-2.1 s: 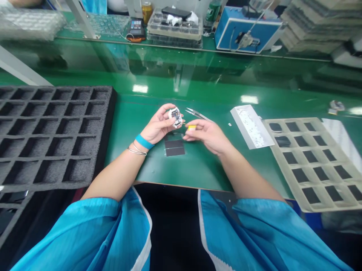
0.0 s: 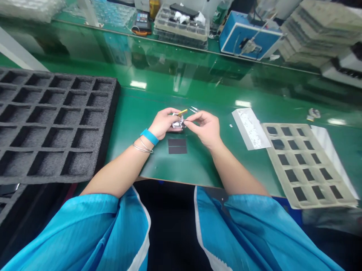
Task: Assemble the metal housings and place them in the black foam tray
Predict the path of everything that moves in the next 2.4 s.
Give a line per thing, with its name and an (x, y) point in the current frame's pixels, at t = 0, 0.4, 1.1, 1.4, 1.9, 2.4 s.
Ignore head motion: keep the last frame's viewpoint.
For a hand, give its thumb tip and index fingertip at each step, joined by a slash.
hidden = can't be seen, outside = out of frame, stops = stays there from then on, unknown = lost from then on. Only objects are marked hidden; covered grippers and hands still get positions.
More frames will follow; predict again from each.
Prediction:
small yellow-edged battery: (182, 113) (185, 115) (185, 116) (188, 113) (185, 117) (183, 120)
left hand: (182, 118)/(181, 114) (185, 121)/(183, 117) (184, 122)/(182, 118) (185, 126)/(187, 118) (177, 119)/(186, 115) (190, 121)/(187, 116)
right hand: (183, 122)/(188, 122) (181, 125)/(188, 123) (182, 119)/(185, 113) (188, 114)/(189, 115) (185, 120)/(177, 122) (179, 129)/(180, 115)

